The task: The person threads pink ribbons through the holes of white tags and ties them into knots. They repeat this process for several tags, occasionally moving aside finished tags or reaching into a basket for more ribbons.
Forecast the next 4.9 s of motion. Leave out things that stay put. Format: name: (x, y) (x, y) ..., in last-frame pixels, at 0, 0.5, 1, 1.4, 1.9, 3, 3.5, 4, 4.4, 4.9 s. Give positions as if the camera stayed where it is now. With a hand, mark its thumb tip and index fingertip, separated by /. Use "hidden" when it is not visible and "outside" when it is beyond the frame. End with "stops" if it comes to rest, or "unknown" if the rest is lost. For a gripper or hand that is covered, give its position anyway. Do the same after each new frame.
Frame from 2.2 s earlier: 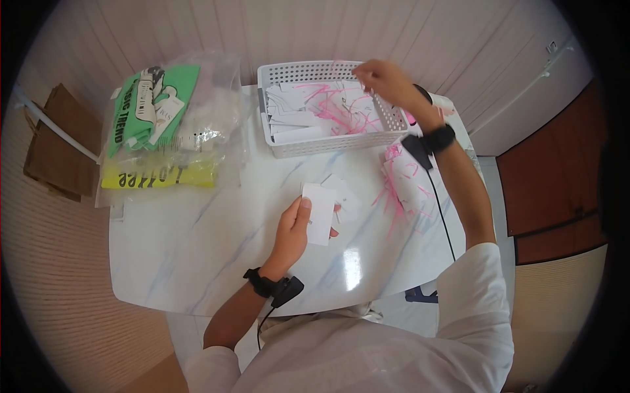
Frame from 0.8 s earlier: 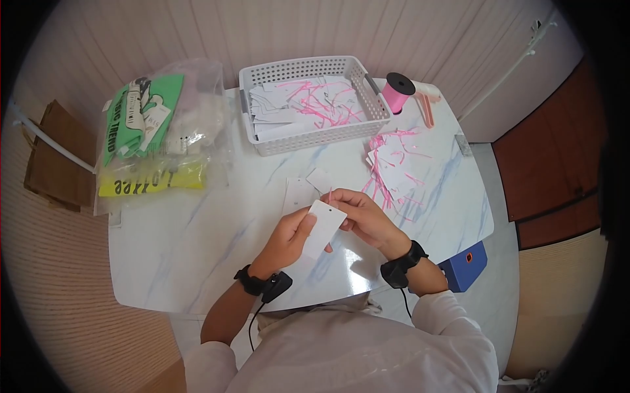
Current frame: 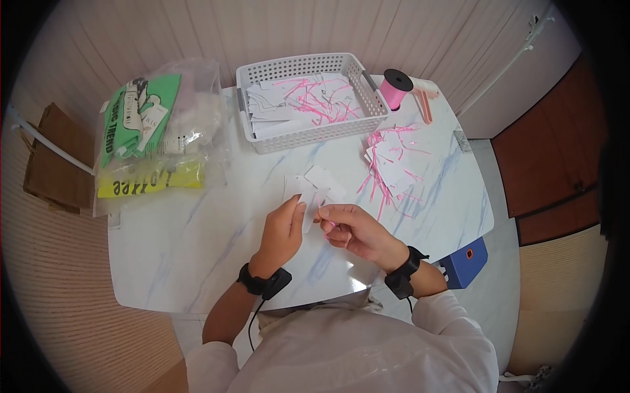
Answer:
white paper tag: (308, 211) (312, 214) (318, 212) (324, 220) (324, 223) (310, 215) (316, 213) (313, 210) (309, 207) (300, 209)
pink ribbon piece: (324, 206) (324, 200) (337, 214) (345, 217) (343, 198) (318, 206) (327, 187) (326, 190) (314, 185) (300, 180)
left hand: (302, 206)/(302, 198) (308, 207)/(312, 194) (309, 210)/(321, 194) (314, 219)/(328, 207) (313, 215)/(325, 204) (302, 201)/(315, 196) (309, 207)/(320, 195) (305, 213)/(317, 194) (300, 201)/(310, 190) (291, 196)/(301, 184)
right hand: (325, 211)/(319, 219) (327, 204)/(323, 212) (338, 197)/(331, 197) (338, 200)/(329, 203) (370, 165)/(364, 171) (327, 213)/(327, 207) (337, 186)/(332, 190) (338, 192)/(329, 191) (342, 190)/(335, 179) (331, 221)/(318, 222)

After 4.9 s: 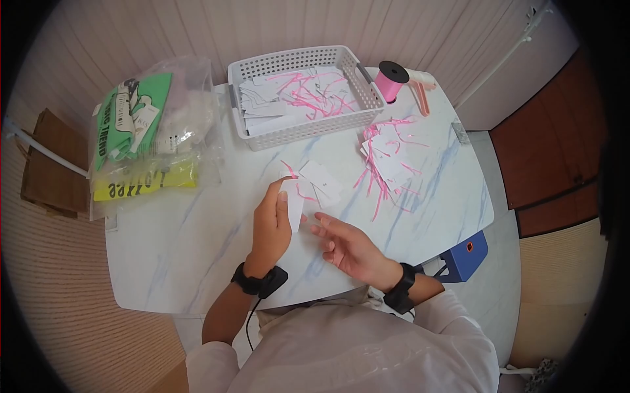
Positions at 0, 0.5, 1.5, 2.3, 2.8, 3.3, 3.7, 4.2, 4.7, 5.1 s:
white paper tag: (294, 206) (297, 207) (307, 211) (307, 216) (308, 215) (308, 217) (312, 220) (302, 229) (314, 232) (326, 226)
pink ribbon piece: (293, 177) (307, 184) (314, 185) (312, 196) (316, 193) (317, 194) (320, 194) (310, 204) (322, 200) (324, 206)
left hand: (285, 193)/(294, 181) (285, 195)/(296, 183) (296, 213)/(308, 194) (294, 216)/(307, 199) (296, 215)/(307, 199) (295, 218)/(310, 201) (299, 219)/(312, 203) (301, 199)/(306, 191) (306, 205)/(311, 206) (305, 208)/(310, 211)
right hand: (327, 218)/(313, 219) (327, 192)/(316, 196) (326, 185)/(317, 189) (318, 200)/(314, 198) (323, 196)/(318, 192) (322, 200)/(317, 200) (323, 196)/(320, 202) (317, 206)/(311, 214) (333, 191)/(323, 194) (334, 201)/(330, 199)

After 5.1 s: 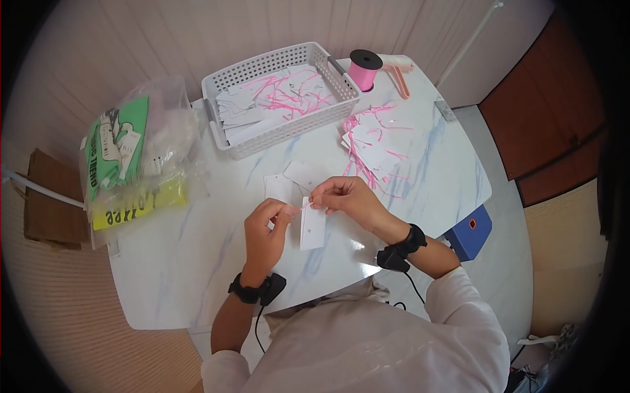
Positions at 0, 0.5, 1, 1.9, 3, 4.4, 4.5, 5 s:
pink ribbon piece: (308, 205) (303, 204) (300, 201) (304, 210) (302, 212) (306, 223) (307, 223) (311, 214)
left hand: (289, 209)/(295, 211) (290, 206)/(293, 205) (293, 210)/(297, 197) (290, 206)/(296, 202) (295, 211)/(297, 210) (298, 211)/(309, 212) stops
right hand: (318, 199)/(313, 197) (308, 208)/(302, 199) (308, 204)/(300, 188) (307, 207)/(306, 200) (313, 214)/(308, 208) (318, 223)/(303, 226) (318, 225)/(305, 227) (321, 208)/(319, 204)

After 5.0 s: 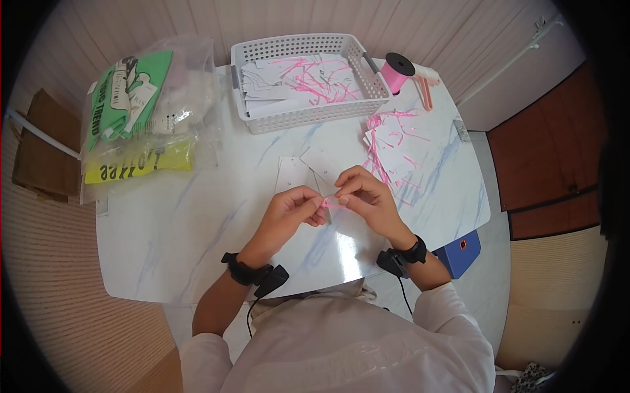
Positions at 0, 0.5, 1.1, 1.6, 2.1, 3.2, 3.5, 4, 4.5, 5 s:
white paper tag: (328, 213) (331, 205) (337, 212) (386, 140) (392, 138) stops
pink ribbon piece: (329, 203) (334, 199) (327, 197) (376, 163) hidden hidden hidden hidden hidden hidden
white paper tag: hidden hidden hidden (325, 172) (296, 183) (308, 182) (323, 200) stops
left hand: (317, 198)/(324, 206) (316, 199)/(321, 205) (315, 205)/(322, 214) (298, 178)/(306, 185) (289, 186)/(262, 175) (296, 188)/(298, 192) (309, 206)/(311, 209) (314, 211)/(318, 210) stops
right hand: (341, 200)/(339, 195) (361, 185)/(357, 189) (333, 196)/(316, 192) (409, 146)/(403, 141) (330, 174)/(343, 161) (319, 190)/(319, 175) (327, 178)/(323, 180) (332, 181)/(327, 186) (330, 183)/(326, 187) (327, 189)/(327, 192)

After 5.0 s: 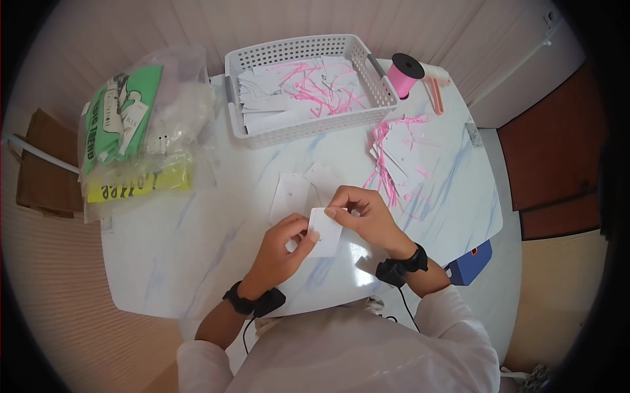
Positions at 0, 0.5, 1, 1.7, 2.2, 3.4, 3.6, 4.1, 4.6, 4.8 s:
white paper tag: (324, 232) (302, 231) (305, 232) (288, 232) (286, 225) (301, 239) (303, 238) (299, 232) (290, 223) (292, 222)
pink ribbon piece: hidden hidden (331, 93) hidden hidden (325, 204) (324, 202) (324, 216) stops
left hand: (317, 235)/(315, 235) (297, 220)/(307, 226) (303, 219)/(304, 235) (273, 210)/(302, 199) (270, 213)/(293, 210) (295, 228)/(311, 225) (296, 228)/(312, 225) (286, 221)/(306, 215) (280, 211)/(299, 208) (279, 208)/(301, 208)
right hand: (328, 213)/(329, 215) (343, 85)/(346, 83) (335, 71)/(336, 72) (309, 212)/(306, 208) (321, 264)/(321, 260) (323, 210)/(308, 215) (325, 207)/(312, 212) (322, 223)/(314, 226) (314, 228)/(311, 202) (315, 220)/(314, 202)

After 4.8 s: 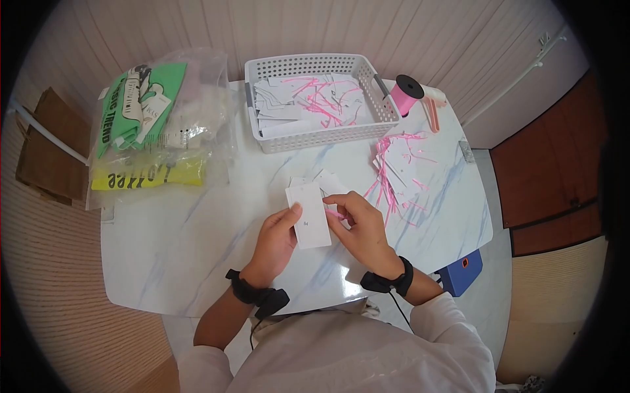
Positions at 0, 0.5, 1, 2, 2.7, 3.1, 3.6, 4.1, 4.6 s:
white paper tag: (309, 216) (308, 217) (313, 219) (312, 222) (314, 228) (323, 240) (325, 244) (311, 230) (317, 237)
pink ribbon piece: (336, 214) (334, 211) (356, 210) (330, 209) (335, 215) (328, 231) (340, 209) (317, 204) (329, 208)
left hand: (295, 204)/(314, 206) (296, 204)/(316, 201) (305, 212)/(316, 212) (309, 220)/(306, 221) (311, 223)/(311, 219) (319, 233)/(318, 230) (322, 235)/(324, 231) (308, 220)/(313, 214) (315, 227)/(319, 213)
right hand: (327, 217)/(328, 200) (327, 213)/(327, 206) (342, 210)/(345, 206) (328, 212)/(326, 201) (328, 214)/(329, 205) (335, 213)/(333, 211) (358, 170)/(355, 174) (384, 189)/(384, 178) (335, 212)/(331, 206)

